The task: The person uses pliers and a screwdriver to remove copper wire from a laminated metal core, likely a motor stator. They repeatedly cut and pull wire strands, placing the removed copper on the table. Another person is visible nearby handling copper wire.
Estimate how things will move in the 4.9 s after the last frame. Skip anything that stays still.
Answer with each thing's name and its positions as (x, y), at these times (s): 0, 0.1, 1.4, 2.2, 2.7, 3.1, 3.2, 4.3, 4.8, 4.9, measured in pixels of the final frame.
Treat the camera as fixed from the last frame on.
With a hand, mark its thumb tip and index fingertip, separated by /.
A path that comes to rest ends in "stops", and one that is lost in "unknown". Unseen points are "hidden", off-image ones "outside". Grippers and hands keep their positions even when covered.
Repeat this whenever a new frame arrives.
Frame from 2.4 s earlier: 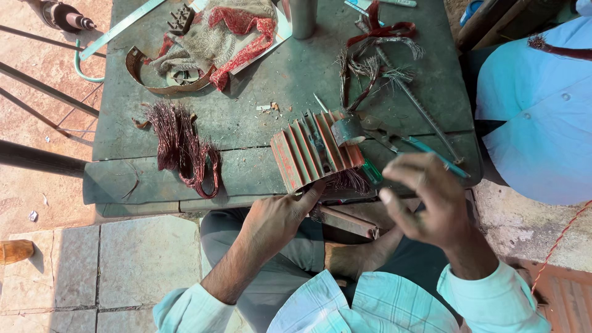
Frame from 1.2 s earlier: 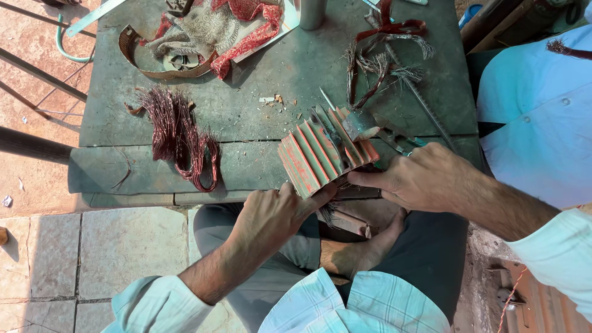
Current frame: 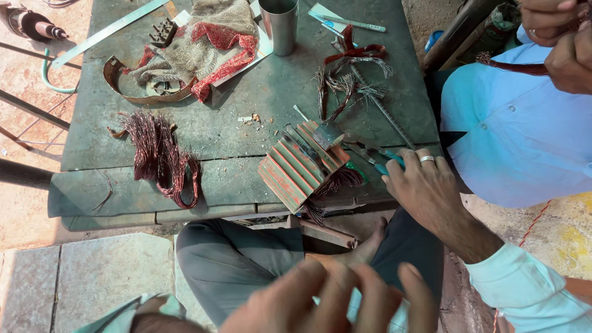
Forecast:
finned orange motor stator with copper windings: (305, 165) (305, 165) (305, 165) (305, 165) (305, 165) (319, 167) (319, 167) (296, 158) (307, 165) (318, 164)
teal-handled pliers: (375, 158) (376, 158) (370, 241) (349, 234) (350, 239) (342, 224) (341, 222) (347, 233) (350, 238) (346, 242)
left hand: (358, 270)/(385, 259) (369, 268)/(398, 262) (355, 244)/(358, 241) (353, 258)/(358, 250) (351, 290)/(338, 281) (326, 153)/(332, 122) (324, 152)/(330, 121) (275, 115)/(282, 99) (297, 141)/(300, 120) (316, 158)/(317, 134)
right hand: (389, 180)/(403, 170) (391, 179)/(406, 170) (369, 264)/(358, 256) (347, 260)/(355, 262) (351, 253)/(341, 253) (341, 241)/(334, 229) (339, 240)/(332, 230) (346, 248)/(345, 244) (356, 261)/(353, 264) (349, 269)/(338, 262)

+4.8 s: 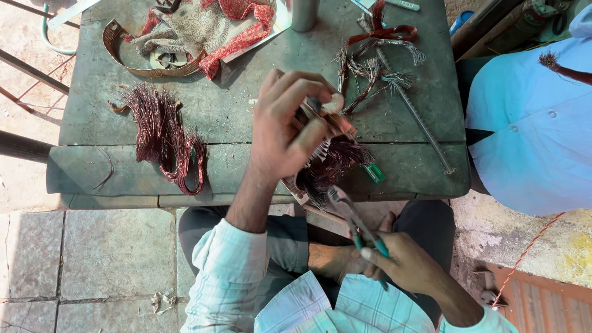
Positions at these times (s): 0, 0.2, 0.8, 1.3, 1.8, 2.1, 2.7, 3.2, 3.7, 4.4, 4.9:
finned orange motor stator with copper windings: (322, 150) (335, 150) (322, 160) stops
teal-handled pliers: (358, 227) (354, 230) (350, 235) (357, 221) (408, 233) (418, 182) (410, 161) (410, 161) (410, 161) (410, 161) (404, 156)
left hand: (317, 124)/(322, 100) (337, 145)/(342, 118) (308, 239)/(305, 234) (327, 227)/(327, 248) (385, 265)/(379, 259) (351, 237)/(338, 206) (340, 230)/(336, 199) (335, 216)/(333, 204) (335, 201)/(337, 203) (338, 204)/(336, 207) (337, 207)/(338, 207)
right hand: (363, 251)/(359, 253) (355, 258)/(343, 250) (357, 245)/(344, 247) (362, 247)/(349, 246) (405, 248)/(386, 224) (418, 208)/(429, 172) (367, 205)/(364, 189) (355, 195)/(349, 198) (353, 196)/(349, 194) (347, 196)/(345, 194) (407, 186)/(416, 164)

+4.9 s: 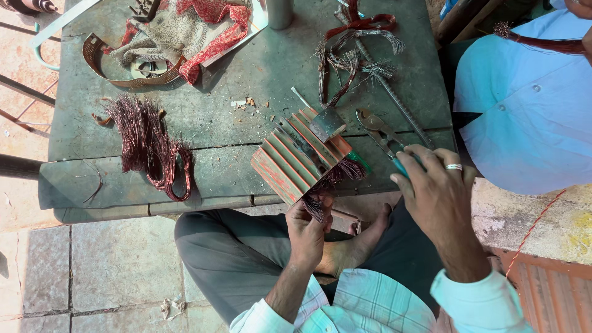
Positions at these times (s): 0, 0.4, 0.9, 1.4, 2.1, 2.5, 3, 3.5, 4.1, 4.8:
teal-handled pliers: (390, 148) (398, 154) (395, 241) (376, 247) (373, 241) (371, 239) (372, 242) (373, 240) (379, 240) (374, 235)
left hand: (328, 203)/(329, 203) (326, 205)/(329, 202) (345, 222)/(347, 211) (350, 225)/(349, 218) (367, 238)/(373, 234) (361, 232)/(360, 230) (362, 232)/(362, 233) (370, 239)/(375, 237) (375, 243)/(378, 238) (371, 234)/(377, 232)
right hand: (395, 177)/(402, 155) (410, 187)/(424, 167) (400, 274)/(409, 286) (378, 274)/(405, 286) (373, 267)/(389, 280) (375, 267)/(395, 281) (376, 269)/(395, 283) (376, 267)/(385, 273) (384, 254)/(387, 251) (371, 250)/(382, 245)

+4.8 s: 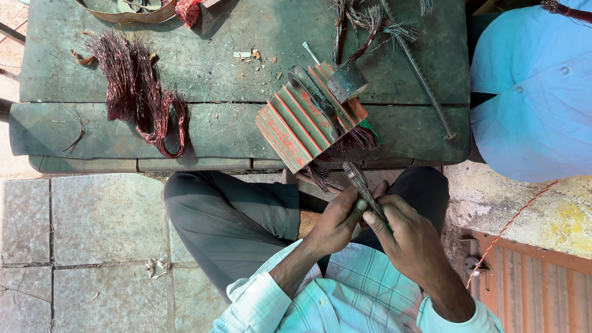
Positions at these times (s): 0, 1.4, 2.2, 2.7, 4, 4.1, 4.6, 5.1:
teal-handled pliers: (370, 202) (367, 200) (367, 207) (364, 204) (359, 202) (359, 199) (358, 199) (362, 202)
left hand: (367, 201)/(373, 200) (362, 200)/(365, 199) (346, 198)/(353, 190) (357, 225)/(371, 214) (326, 217)/(342, 234) (327, 215)/(341, 233) (331, 218)/(346, 233) (351, 224)/(353, 240)
right hand: (367, 216)/(377, 212) (370, 218)/(365, 210) (367, 219)/(370, 235) (363, 212)/(353, 214) (367, 216)/(348, 205) (366, 214)/(349, 205) (364, 213)/(347, 205) (367, 217)/(339, 208)

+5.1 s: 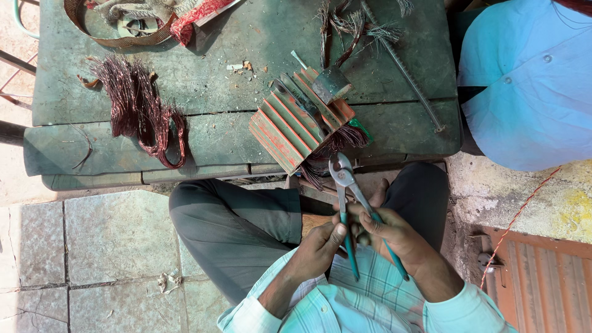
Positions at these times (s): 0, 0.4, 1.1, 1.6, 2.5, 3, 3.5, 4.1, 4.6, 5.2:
finned orange motor stator with copper windings: (302, 120) (302, 120) (302, 120) (302, 120) (302, 120) (316, 123) (310, 128) (308, 131) (303, 129) (321, 128)
teal-handled pliers: (358, 205) (363, 220) (373, 212) (368, 208) (415, 152) (383, 106) stops
left hand: (349, 227)/(353, 243) (348, 147)/(332, 87) (337, 161)/(322, 135) (366, 237)/(361, 208) (382, 255)/(379, 231) (345, 100)/(348, 80) (350, 122)/(340, 87) (345, 128)/(338, 86) (348, 126)/(335, 89) (340, 125)/(329, 101)
right hand: (364, 219)/(337, 212) (360, 220)/(342, 215) (365, 224)/(358, 226) (364, 217)/(350, 217) (403, 158)/(401, 140) (319, 199)/(324, 144) (308, 204)/(322, 173) (373, 159)/(394, 139) (325, 153)/(350, 109) (353, 139)/(355, 100)

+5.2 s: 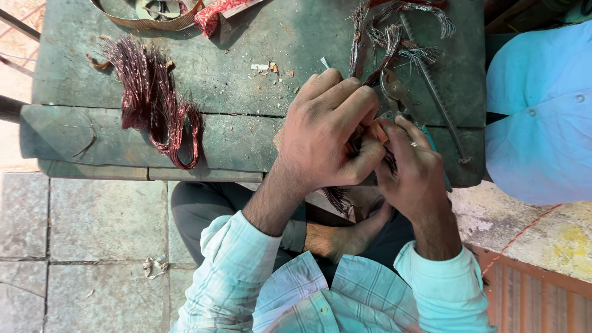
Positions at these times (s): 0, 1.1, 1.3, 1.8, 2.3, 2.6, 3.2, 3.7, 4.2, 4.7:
finned orange motor stator with copper windings: (344, 141) (339, 138) (338, 137) (348, 143) (341, 141) (316, 125) (329, 133) (324, 123) (339, 142) (348, 146)
green-handled screwdriver: (403, 151) (403, 151) (403, 151) (403, 151) (421, 150) (488, 234) (439, 207) (391, 194) (376, 210) (395, 232)
left hand: (370, 145)/(363, 118) (362, 139)/(355, 124) (362, 139)/(356, 120) (362, 145)/(357, 128) (341, 116)/(334, 96) (295, 58)/(295, 50) (319, 85)/(317, 72) (301, 60)/(299, 50) (337, 120)/(330, 104) (359, 139)/(351, 130)
right hand: (374, 154)/(383, 116) (345, 186)/(347, 182) (344, 187)/(346, 174) (359, 194)/(364, 185) (410, 164)/(413, 147) (504, 232)/(486, 229) (448, 210)/(451, 212) (390, 207)/(378, 210) (382, 220)/(365, 216) (386, 261)/(369, 240)

